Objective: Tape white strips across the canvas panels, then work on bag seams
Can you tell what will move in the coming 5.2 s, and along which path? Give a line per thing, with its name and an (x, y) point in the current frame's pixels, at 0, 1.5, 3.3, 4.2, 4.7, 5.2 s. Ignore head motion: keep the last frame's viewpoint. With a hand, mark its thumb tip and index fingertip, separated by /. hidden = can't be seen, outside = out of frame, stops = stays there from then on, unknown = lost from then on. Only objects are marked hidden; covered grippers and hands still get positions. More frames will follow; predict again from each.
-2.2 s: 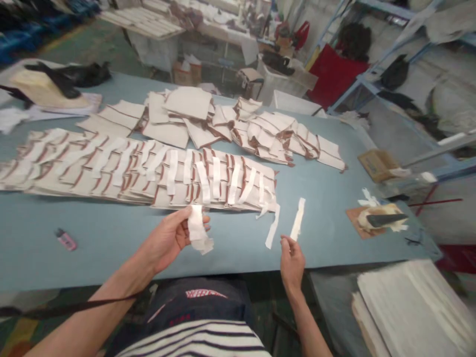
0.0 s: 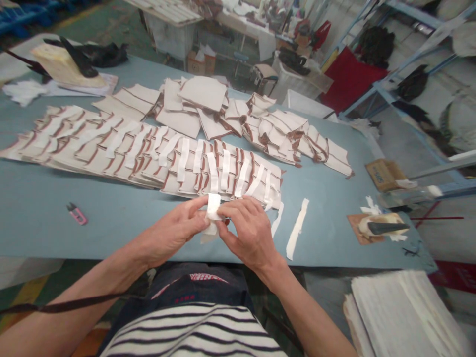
bunch of white strips: (213, 211) (180, 249) hidden (190, 231) (178, 231) (178, 224)
white strip: hidden hidden (363, 231) (260, 240) (233, 266) (233, 266)
left hand: (224, 225)/(228, 208) (193, 245)/(187, 261) unknown
right hand: (220, 215)/(217, 219) (259, 192)/(260, 202) (289, 220)/(281, 221) (235, 253)/(237, 244) (246, 232)/(247, 228) (179, 244)/(171, 239)

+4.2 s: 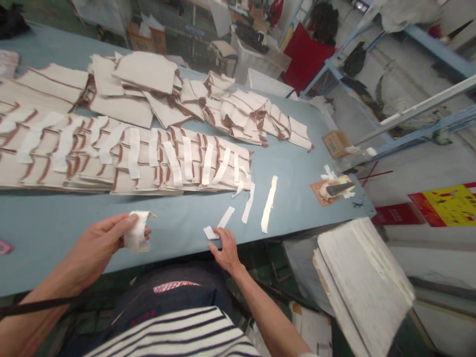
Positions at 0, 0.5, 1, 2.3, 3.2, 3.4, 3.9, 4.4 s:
bunch of white strips: (138, 231) (118, 234) (112, 226) (125, 243) (124, 225) (131, 239) (140, 242) (149, 224)
white strip: hidden hidden hidden hidden hidden (136, 210) (149, 194) (170, 180)
left hand: (148, 219)/(147, 225) (116, 211)/(128, 212) (108, 213)/(115, 207) (130, 265)/(151, 228) (136, 243)/(149, 215) (136, 251)/(152, 213) (128, 270)/(160, 234) (158, 210)/(155, 228)
right hand: (210, 242)/(211, 233) (212, 219)/(215, 215) (109, 248)/(90, 246) (140, 242)/(139, 254) (136, 227)/(134, 236) (143, 207)/(142, 216) (146, 175)/(156, 184) (179, 163)/(174, 174)

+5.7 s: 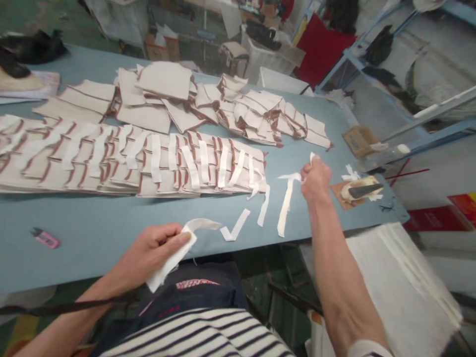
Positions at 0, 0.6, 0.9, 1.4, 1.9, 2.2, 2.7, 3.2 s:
bunch of white strips: (173, 258) (195, 220) (191, 224) (188, 223) (181, 224) (174, 236) (176, 227) (184, 218)
white strip: (296, 176) (223, 240) (212, 248) (206, 244) (207, 246) (208, 248) (260, 191) (259, 190)
left hand: (193, 237)/(170, 255) (201, 207)/(194, 220) (198, 209)/(191, 223) (192, 211)/(184, 225) (186, 229)/(193, 228) (185, 244)/(194, 235) (172, 239)/(170, 248) (172, 227)/(165, 235)
right hand: (314, 149)/(303, 156) (206, 239)/(214, 238) (194, 246)/(195, 235) (196, 235)/(192, 236) (191, 232)/(190, 237) (191, 231)/(194, 236) (260, 178)/(263, 186) (261, 181)/(261, 186)

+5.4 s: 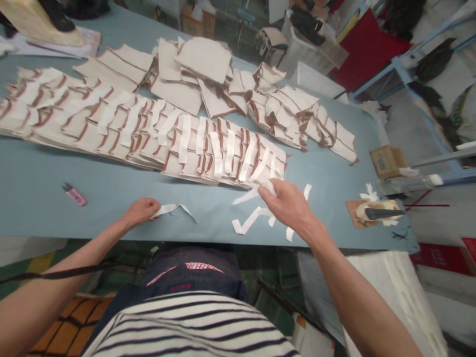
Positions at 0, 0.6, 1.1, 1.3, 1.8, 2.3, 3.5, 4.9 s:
bunch of white strips: hidden (169, 210) (162, 215) (156, 213) (147, 212) stops
white strip: (266, 186) (208, 186) (193, 181) (187, 180) (191, 159) (201, 190) (203, 232) (185, 227)
white strip: (248, 195) (210, 196) (184, 194) (188, 195) stops
right hand: (262, 187)/(268, 199) (206, 189)/(210, 194) (182, 196)/(188, 189) (182, 186)/(189, 189) (174, 141)/(188, 163) (204, 140)/(203, 163) (217, 220)/(217, 232) (195, 245)/(191, 248)

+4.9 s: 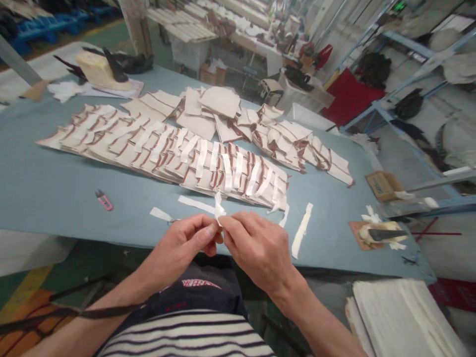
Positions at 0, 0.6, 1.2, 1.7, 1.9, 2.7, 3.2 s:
white strip: (219, 210) (217, 215) (218, 219) (218, 216) (218, 218) (227, 218) (231, 220)
left hand: (221, 227)/(215, 245) (221, 225)/(216, 233) (223, 225)/(217, 235) (225, 224)/(221, 237) (224, 223)/(217, 237) (232, 223)/(222, 239) (217, 222)/(203, 239)
right hand: (228, 220)/(222, 227) (231, 230)/(218, 213) (224, 224)/(218, 218) (228, 220)/(220, 223) (222, 223)/(219, 224) (235, 220)/(229, 228) (290, 202)/(285, 212)

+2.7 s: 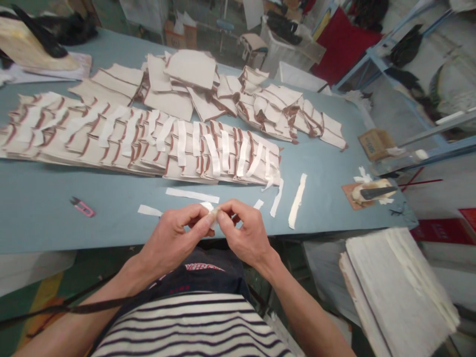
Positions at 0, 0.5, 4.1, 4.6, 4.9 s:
white strip: hidden (260, 193) (267, 188) (238, 204) (236, 210)
left hand: (216, 217)/(208, 235) (202, 216)/(190, 236) unknown
right hand: (220, 212)/(215, 221) (279, 180)/(276, 191) (266, 188)/(261, 193) (219, 223)/(220, 217) (226, 220)/(226, 213)

